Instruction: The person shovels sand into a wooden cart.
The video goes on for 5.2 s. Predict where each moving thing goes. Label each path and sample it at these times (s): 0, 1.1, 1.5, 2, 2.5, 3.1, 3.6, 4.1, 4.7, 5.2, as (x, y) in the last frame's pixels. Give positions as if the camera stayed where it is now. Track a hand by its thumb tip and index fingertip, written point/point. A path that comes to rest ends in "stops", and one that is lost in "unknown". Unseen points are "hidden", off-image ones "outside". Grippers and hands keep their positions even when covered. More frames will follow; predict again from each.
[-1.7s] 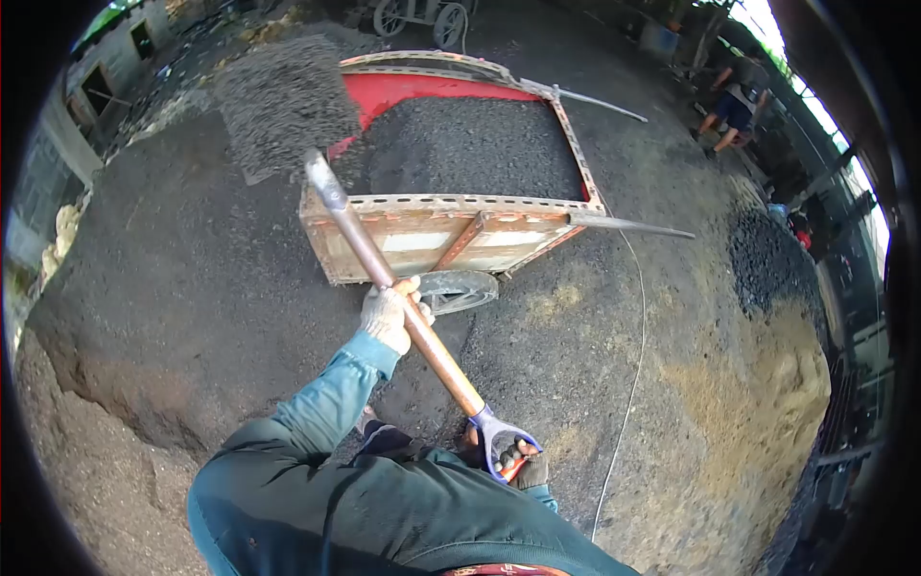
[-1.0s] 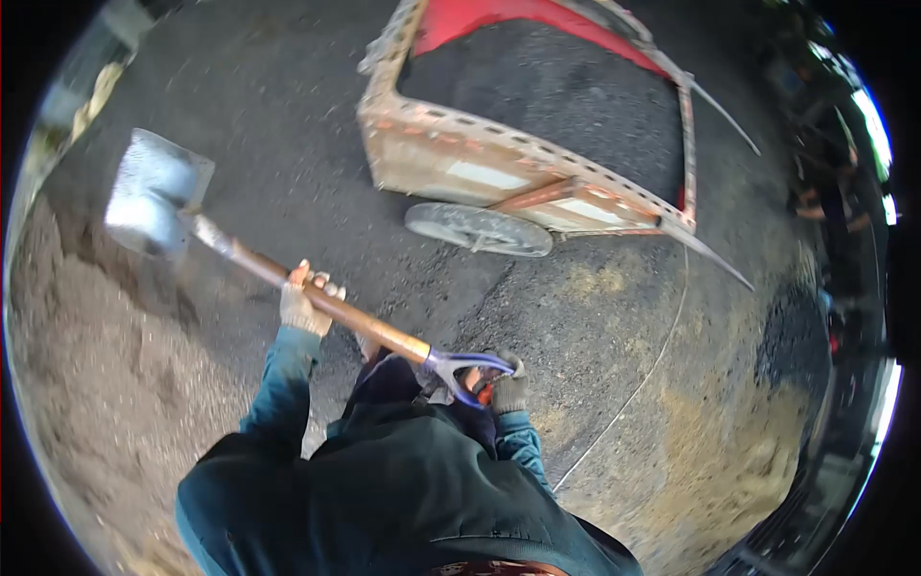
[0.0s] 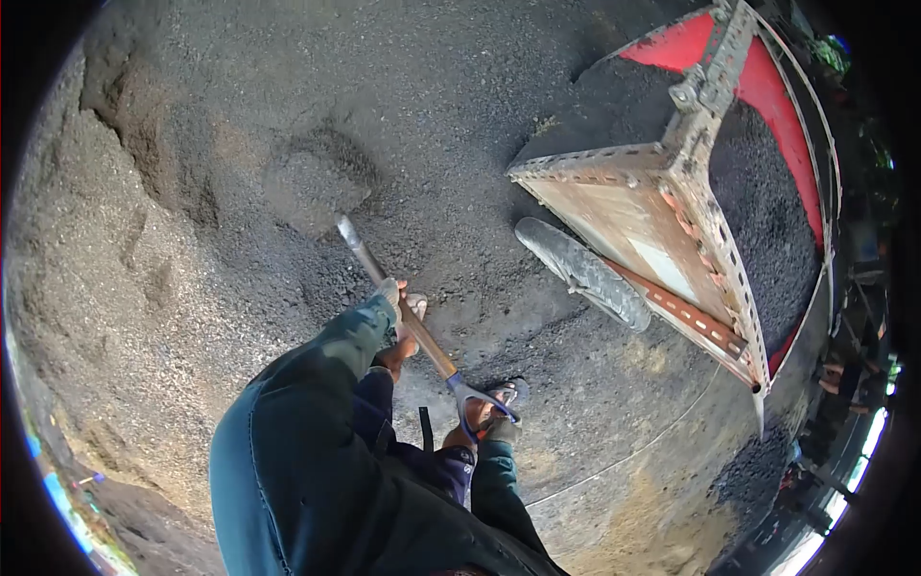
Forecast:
metal shovel with wooden shaft and blue grip: (380, 279) (767, 518) (753, 477) (523, 414) (479, 298) (514, 352) (724, 439) (548, 422) (370, 508) (451, 413)
left hand: (404, 282)/(399, 286) (768, 494)/(761, 494) (757, 520)/(744, 509) (550, 435)/(547, 437) (497, 301)/(494, 304) (567, 399)/(559, 402) (710, 454)/(704, 448) (615, 497)/(610, 491) (371, 489)/(374, 494) (463, 400)/(464, 407)
right hand: (493, 408)/(493, 410) outside (647, 538)/(643, 527) (564, 552)/(558, 550) (545, 420)/(543, 430) (541, 496)/(537, 498) (595, 554)/(595, 549) (587, 490)/(594, 481) (550, 476)/(560, 463) (591, 455)/(597, 456)

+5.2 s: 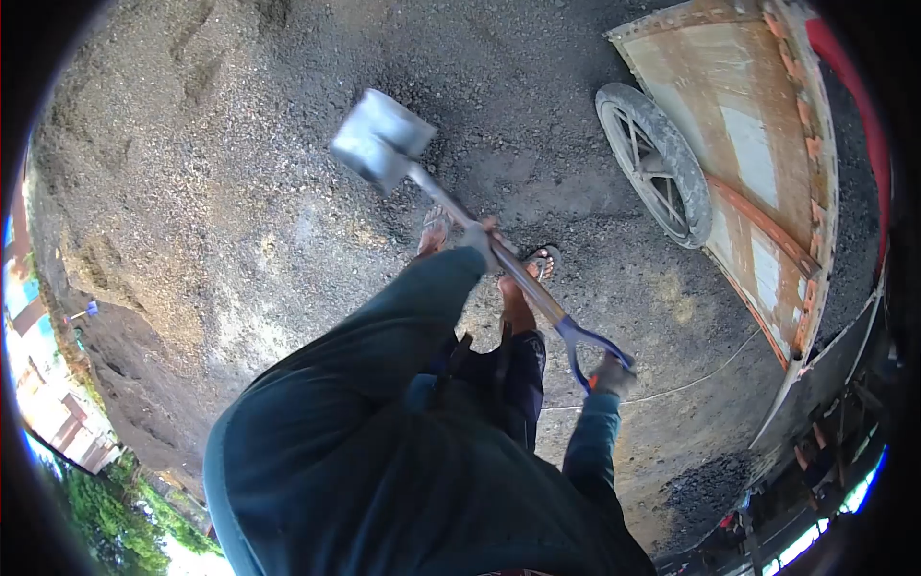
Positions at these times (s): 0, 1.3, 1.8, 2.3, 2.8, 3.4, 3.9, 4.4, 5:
metal shovel with wooden shaft and blue grip: (475, 233) (504, 251) (789, 521) (818, 332) (583, 222) (388, 103) (381, 181) (814, 453) (810, 454)
left hand: (494, 220)/(493, 228) (553, 309)/(542, 315) (794, 503)/(787, 500) (803, 468)/(789, 457) (616, 253)/(613, 256) (406, 102)/(403, 105) (412, 180)/(409, 185) (791, 463)/(784, 458) (795, 491)/(786, 481)
right hand: (609, 352)/(615, 357) (531, 430)/(528, 434) outside (636, 461)/(641, 454) (659, 423)/(649, 430) (487, 196)/(486, 201) (486, 355)/(484, 360) (539, 550)/(534, 535) (598, 487)/(603, 496)

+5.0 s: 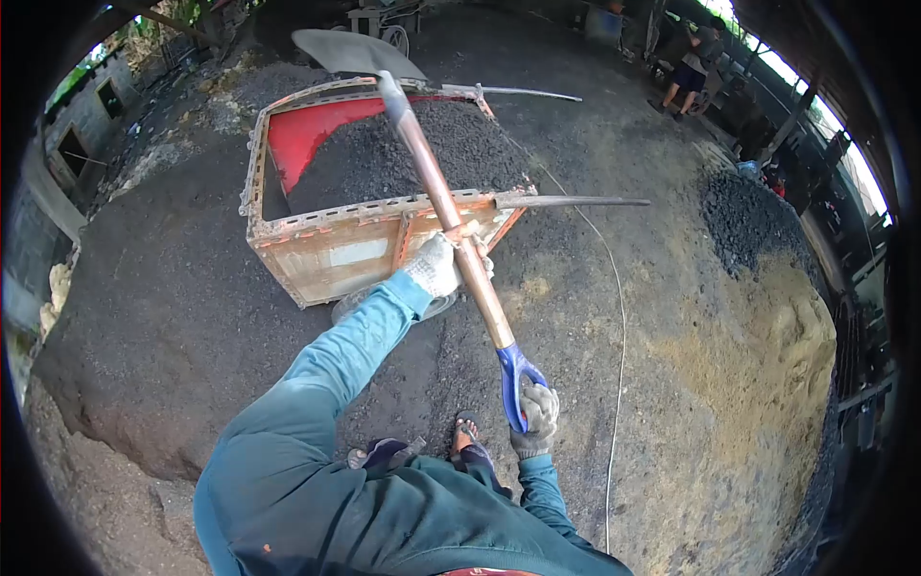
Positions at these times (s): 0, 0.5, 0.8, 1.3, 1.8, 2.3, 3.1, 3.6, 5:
metal shovel with wooden shaft and blue grip: (450, 223) (353, 408) (463, 421) (367, 396) (335, 442) (441, 259) (439, 225) (486, 211) (355, 431)
left hand: (472, 225)/(474, 237) (343, 394)/(348, 403) (477, 412)/(478, 418) (373, 390)/(373, 395) (349, 435)/(352, 440) (471, 261)/(464, 267) (460, 243)/(442, 243) (524, 223)/(515, 227) (351, 423)/(355, 423)
right hand: (519, 405)/(522, 402) (482, 420)/(483, 417) (584, 448)/(588, 454) (462, 416)/(465, 415) (482, 478)/(480, 481) (577, 438)/(573, 440) (546, 385)/(539, 385) (574, 380)/(571, 375) (439, 375)/(442, 373)

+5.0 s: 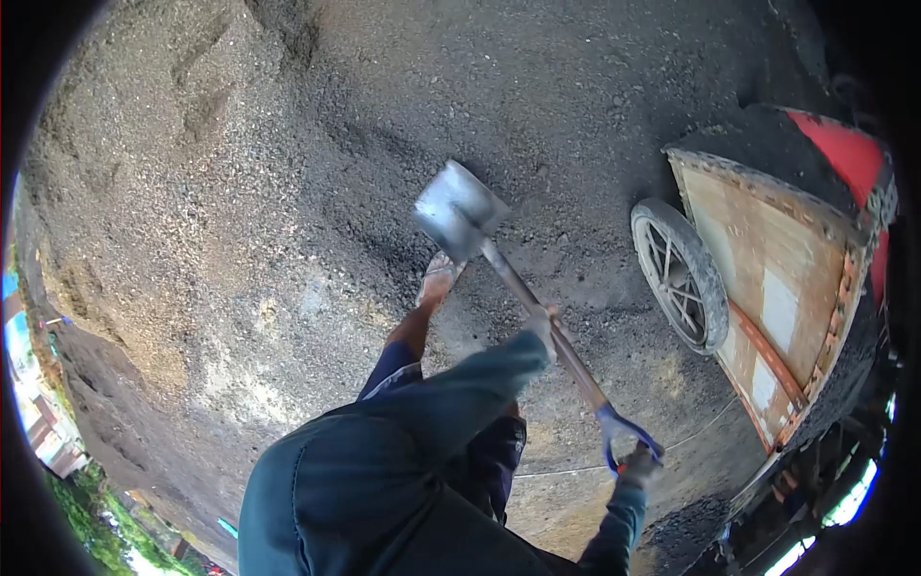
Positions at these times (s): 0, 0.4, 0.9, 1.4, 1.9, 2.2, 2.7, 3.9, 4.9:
metal shovel with wooden shaft and blue grip: (535, 310) (420, 254) (454, 383) (764, 535) (785, 531) hidden (799, 558) hidden hidden
left hand: (546, 302)/(549, 307) (431, 239)/(426, 246) (474, 367)/(475, 382) (752, 546)/(749, 542) (777, 525)/(770, 521) unknown
right hand: (644, 437)/(646, 439) (516, 360)/(524, 359) (530, 480)/(530, 482) outside outside outside outside unknown

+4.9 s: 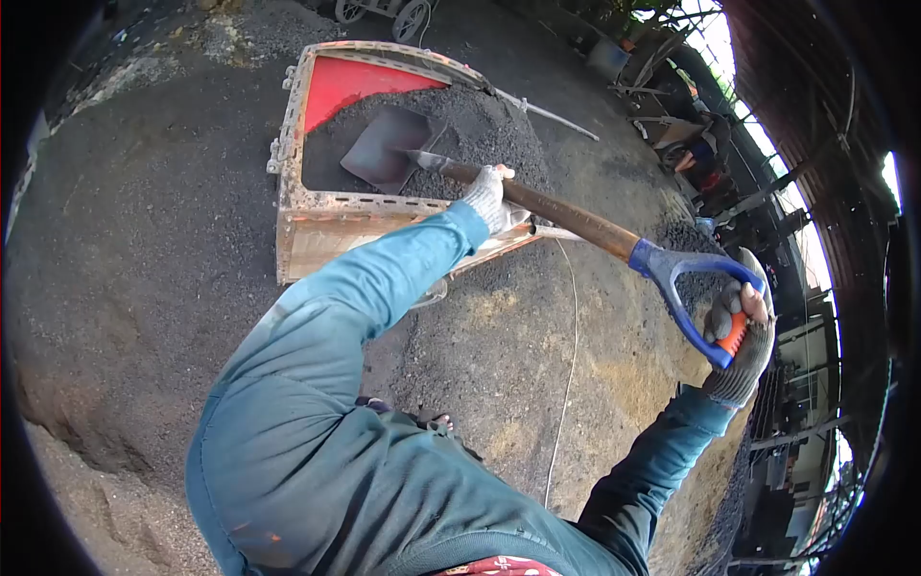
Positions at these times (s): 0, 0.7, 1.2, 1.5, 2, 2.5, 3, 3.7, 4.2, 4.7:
metal shovel with wooden shaft and blue grip: (518, 196) (571, 232) (555, 302) (576, 312) (657, 317) (674, 414) (627, 432) (683, 405) (631, 419) (628, 407)
left hand: (508, 169)/(508, 180) (607, 252)/(600, 251) (589, 312)/(583, 311) (616, 344)/(612, 345) (678, 327)/(673, 332) (669, 423)/(666, 423) (619, 444)/(616, 445) (674, 410)/(673, 409) (626, 428)/(627, 428) (632, 416)/(634, 417)
right hand: (756, 285)/(746, 254) (616, 449)/(616, 444) (561, 452)/(561, 450) (592, 447)/(590, 450) (619, 451)/(618, 451) (644, 457)/(642, 459) (625, 453)/(626, 455) (677, 418)/(674, 421) (636, 446)/(637, 449) (628, 430)/(624, 430)

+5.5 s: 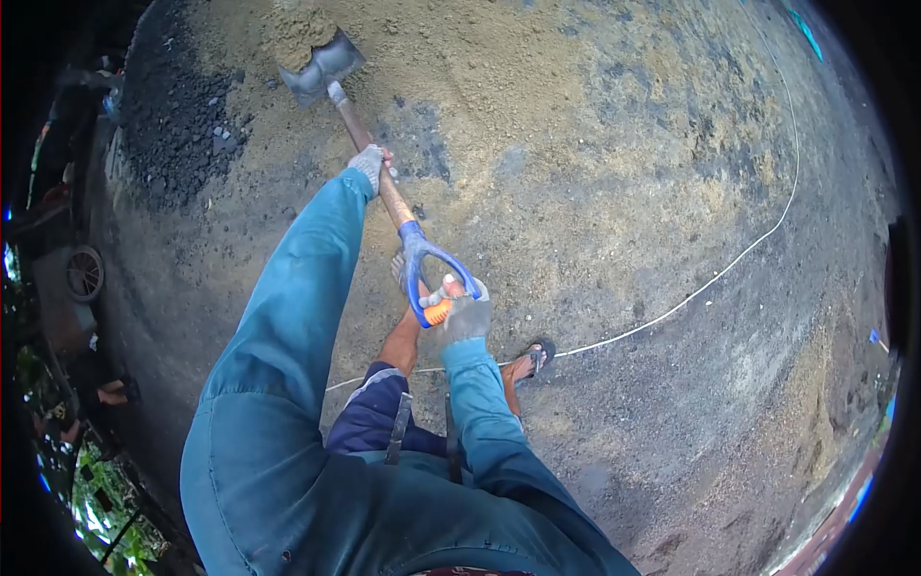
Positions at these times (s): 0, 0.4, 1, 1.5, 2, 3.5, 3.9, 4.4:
metal shovel with wooden shaft and blue grip: (381, 173) (513, 360) (377, 236) (527, 307) (506, 141) outside (613, 189) (538, 54)
left hand: (389, 154)/(386, 154) (538, 373)/(543, 378) (381, 217)/(382, 221) (543, 311)/(541, 311) (507, 146)/(511, 151) (546, 4)/(545, 6) (640, 212)/(646, 218) (538, 68)/(544, 74)
right hand: (444, 276)/(451, 276) (602, 470)/(610, 469) (425, 318)/(431, 316) (602, 422)/(606, 423) (559, 232)/(564, 237) (625, 82)/(627, 85) (719, 296)/(722, 301) (632, 129)/(633, 135)

